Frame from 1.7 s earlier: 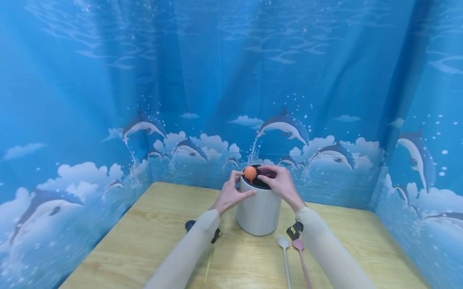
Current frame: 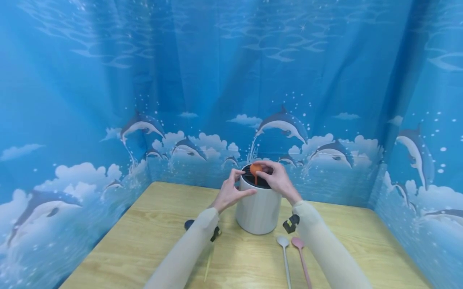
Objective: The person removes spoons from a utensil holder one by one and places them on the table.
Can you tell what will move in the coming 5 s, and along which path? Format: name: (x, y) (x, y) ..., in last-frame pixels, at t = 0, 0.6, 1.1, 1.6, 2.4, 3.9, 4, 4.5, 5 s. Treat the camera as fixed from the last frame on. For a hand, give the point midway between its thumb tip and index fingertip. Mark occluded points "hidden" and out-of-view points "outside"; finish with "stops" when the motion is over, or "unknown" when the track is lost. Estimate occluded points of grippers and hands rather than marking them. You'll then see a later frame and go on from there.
orange long-handled spoon: (255, 173) (260, 169) (266, 166) (276, 164) (296, 160) (299, 191) (299, 193) (301, 206) (308, 226)
right hand: (254, 168) (261, 161) (268, 155) (284, 149) (309, 145) (305, 175) (304, 177) (304, 190) (306, 208)

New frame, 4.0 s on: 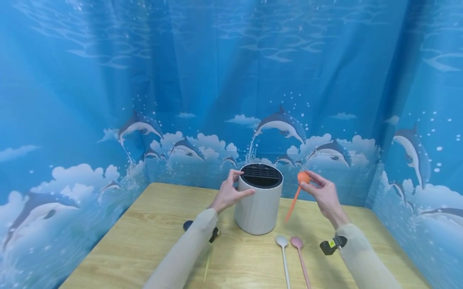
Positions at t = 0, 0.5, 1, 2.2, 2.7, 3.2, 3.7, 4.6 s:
orange long-handled spoon: (297, 193) (300, 206) (307, 226) (316, 256) (317, 258) stops
right hand: (303, 177) (303, 190) (304, 208) (309, 239) (310, 243) (310, 244) (311, 242) (306, 221)

